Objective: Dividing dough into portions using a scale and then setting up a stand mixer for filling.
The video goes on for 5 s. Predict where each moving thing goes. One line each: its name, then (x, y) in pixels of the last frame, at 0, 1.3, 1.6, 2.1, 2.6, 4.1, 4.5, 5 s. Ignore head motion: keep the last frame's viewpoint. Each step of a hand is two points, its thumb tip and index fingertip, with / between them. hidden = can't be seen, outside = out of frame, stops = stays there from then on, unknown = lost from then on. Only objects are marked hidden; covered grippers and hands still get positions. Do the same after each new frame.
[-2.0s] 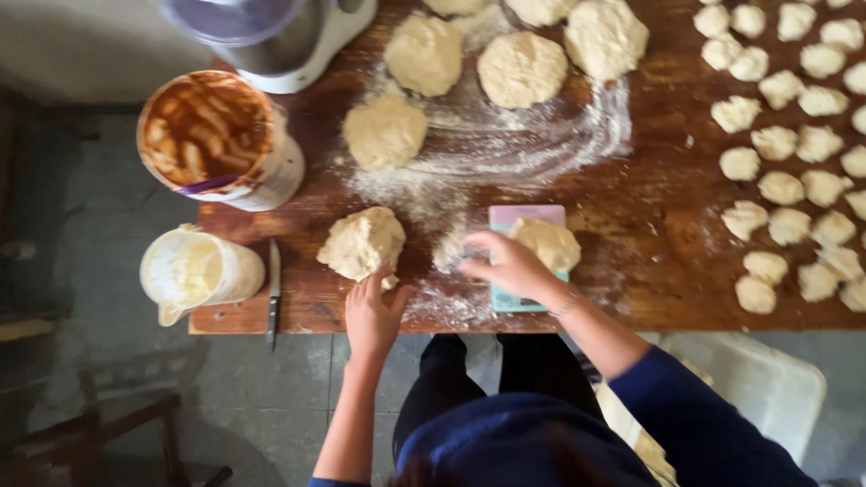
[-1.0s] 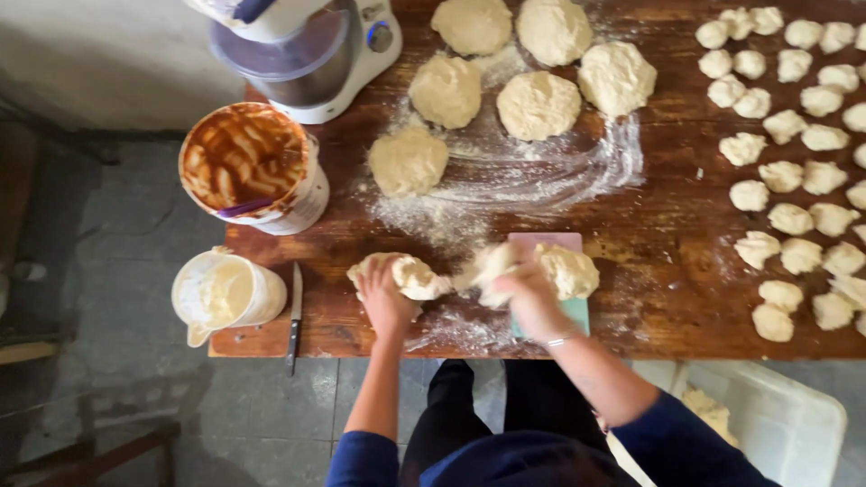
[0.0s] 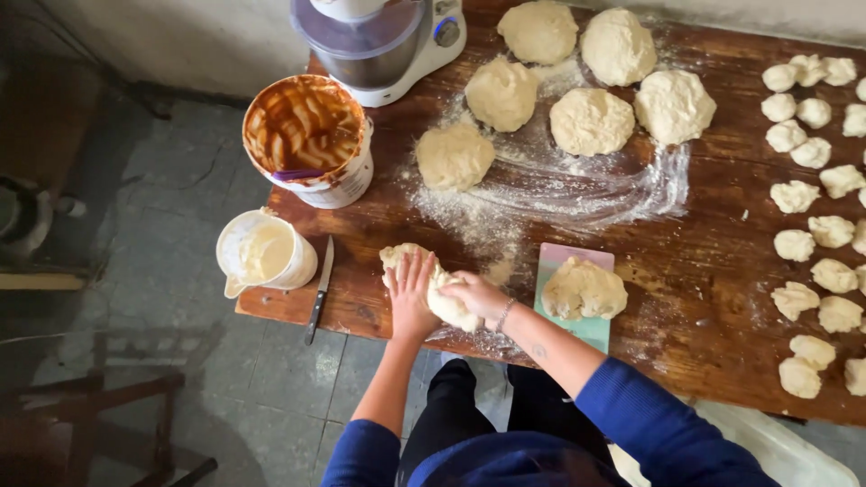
dough portion: (583, 289) (583, 289) (583, 289) (583, 289) (583, 289) (604, 315) (620, 342) (633, 330)
dough portion: (405, 265) (428, 284) stops
small torn dough piece: (453, 303) (596, 282) (609, 286) (609, 286) (609, 286) hidden hidden hidden
left hand: (448, 294)/(425, 250) (495, 325)/(485, 306) (487, 325)/(477, 308) (502, 346)/(494, 329) (548, 374)/(543, 357) (550, 275)/(598, 277) (630, 315)/(627, 288) (588, 298)/(625, 294)
right hand: (440, 290)/(443, 284) (601, 300)/(616, 278) (656, 275)/(686, 244) (754, 323)/(778, 311) (625, 312)/(647, 286) (690, 367)/(671, 302) (628, 368)/(659, 319) (724, 406)/(690, 338)

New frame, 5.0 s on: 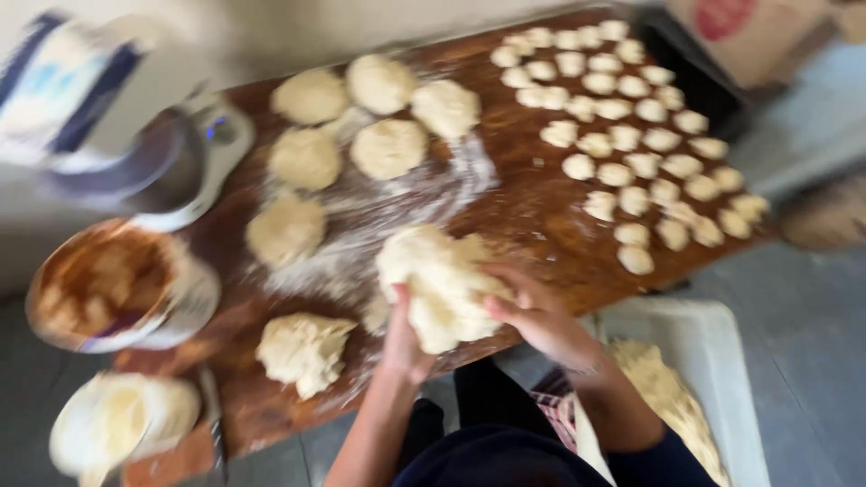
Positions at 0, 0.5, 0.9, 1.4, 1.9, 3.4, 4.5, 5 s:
dough portion: (440, 285) (453, 314) (413, 318) (440, 304) (419, 337) (350, 212) stops
dough portion: (304, 352) (304, 352) (304, 352) (304, 352) (304, 352) (413, 261) (433, 271) (408, 270)
left hand: (389, 282)/(429, 264) (382, 314)/(374, 287) (395, 329)/(403, 298) (353, 304)/(380, 286) (406, 314)/(410, 295) (385, 266)/(397, 272) (404, 354)/(391, 348) (450, 364)/(425, 327)
right hand: (504, 298)/(476, 267) (470, 306)/(463, 267) (442, 316)/(460, 269) (469, 290)/(440, 269) (419, 337)/(412, 291) (398, 279)/(403, 240) (494, 244)/(500, 233) (400, 308)/(403, 241)

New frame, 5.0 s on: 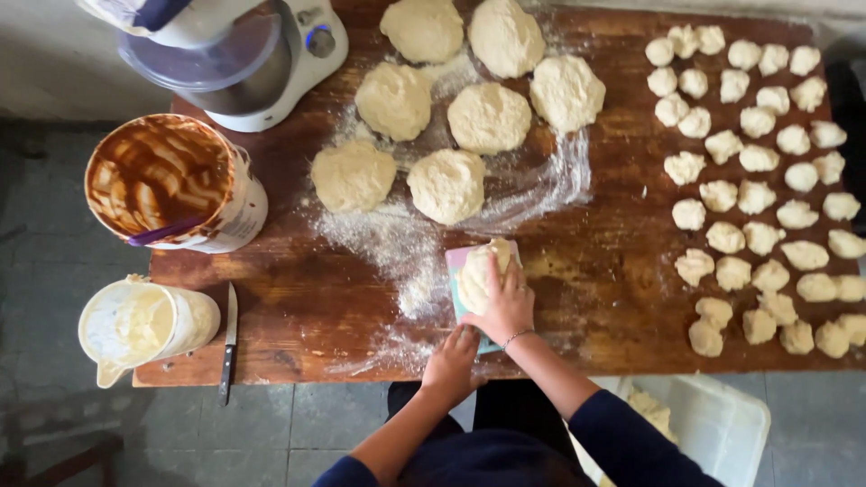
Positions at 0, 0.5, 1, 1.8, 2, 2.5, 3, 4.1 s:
dough portion: (484, 275) (552, 268) (516, 311) (496, 310) (513, 338) (480, 321) (524, 339) (481, 309)
pink and teal kitchen scale: (474, 298) (489, 302) (514, 382) stops
left hand: (485, 382)/(475, 331) (498, 353)/(488, 327) (514, 316)/(505, 280) (442, 289)/(478, 274) (501, 330)/(492, 284) (428, 310)/(469, 293) (471, 319)/(432, 249) (477, 338)/(462, 273)
right hand: (461, 311)/(494, 244) (559, 260)/(539, 253) (533, 375)/(565, 265) (517, 349)/(562, 293) (502, 373)/(539, 289) (522, 351)/(534, 301) (549, 339)/(536, 289) (525, 328)/(511, 280)

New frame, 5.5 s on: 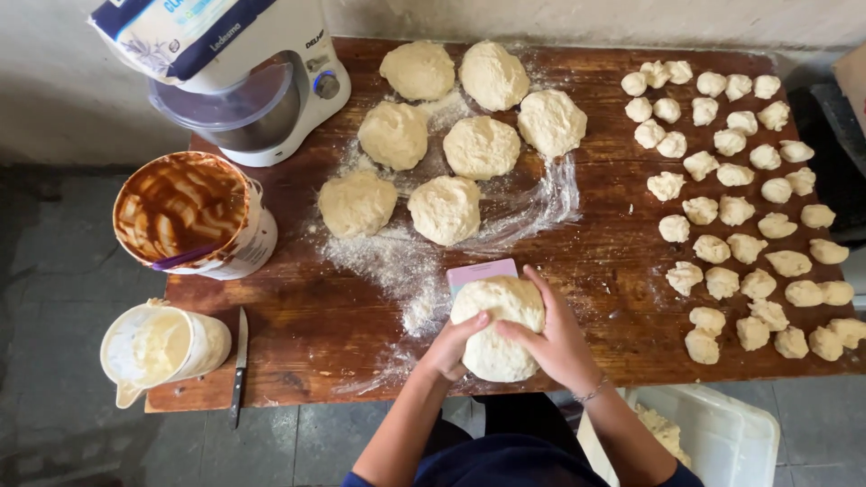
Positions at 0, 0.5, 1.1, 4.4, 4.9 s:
dough portion: (499, 326) (525, 293) (543, 167) stops
left hand: (488, 321)/(503, 303) (496, 253)/(455, 235) (468, 298)/(448, 305) outside outside
right hand: (508, 328)/(527, 274) (536, 284)/(539, 258) (516, 289)/(535, 287) outside unknown

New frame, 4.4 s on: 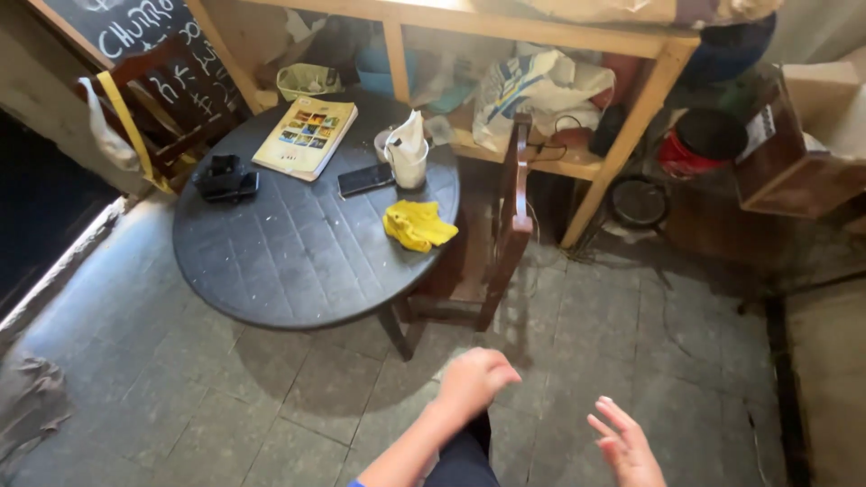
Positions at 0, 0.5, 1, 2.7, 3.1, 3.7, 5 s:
yellow cloth: (418, 225) (395, 232) (498, 194) hidden hidden hidden hidden
left hand: (512, 375)/(505, 372) (399, 253)/(382, 229) (487, 242)/(488, 229) unknown

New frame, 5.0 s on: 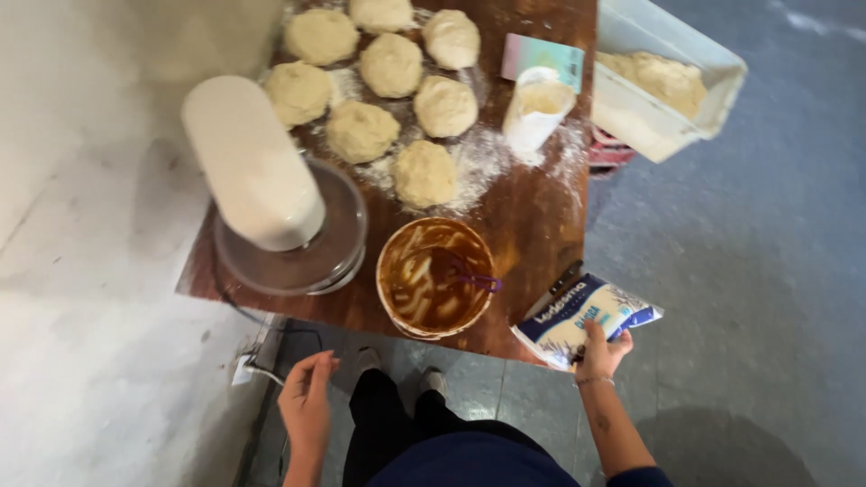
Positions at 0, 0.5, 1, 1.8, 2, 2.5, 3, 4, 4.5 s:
blue and white Ledesma sugar bag: (585, 319) (560, 314) (554, 332) stops
clear plastic splash guard: (291, 237) (291, 237) (330, 267) (641, 227) (643, 263) (643, 298) (550, 277) (534, 301) (534, 301)
purple spatula: (472, 276) (472, 276) (472, 276) (472, 276) (472, 276) (472, 276) (472, 276) (447, 278) (313, 306)
left hand: (321, 358)/(328, 354) (308, 298)/(282, 278) (284, 243)/(262, 221) (282, 205)/(262, 158) (271, 191)/(241, 147) (252, 311)/(236, 286) (268, 399)/(267, 384) (355, 406)/(352, 393) (264, 411)/(271, 396)
right hand: (590, 322)/(618, 325) (570, 325)/(597, 314) (337, 329)/(327, 306) (691, 286)/(688, 270) (729, 331)/(714, 310) (715, 335)/(698, 325) (610, 285)/(601, 282) (480, 301)/(487, 278) (345, 338)/(331, 306)

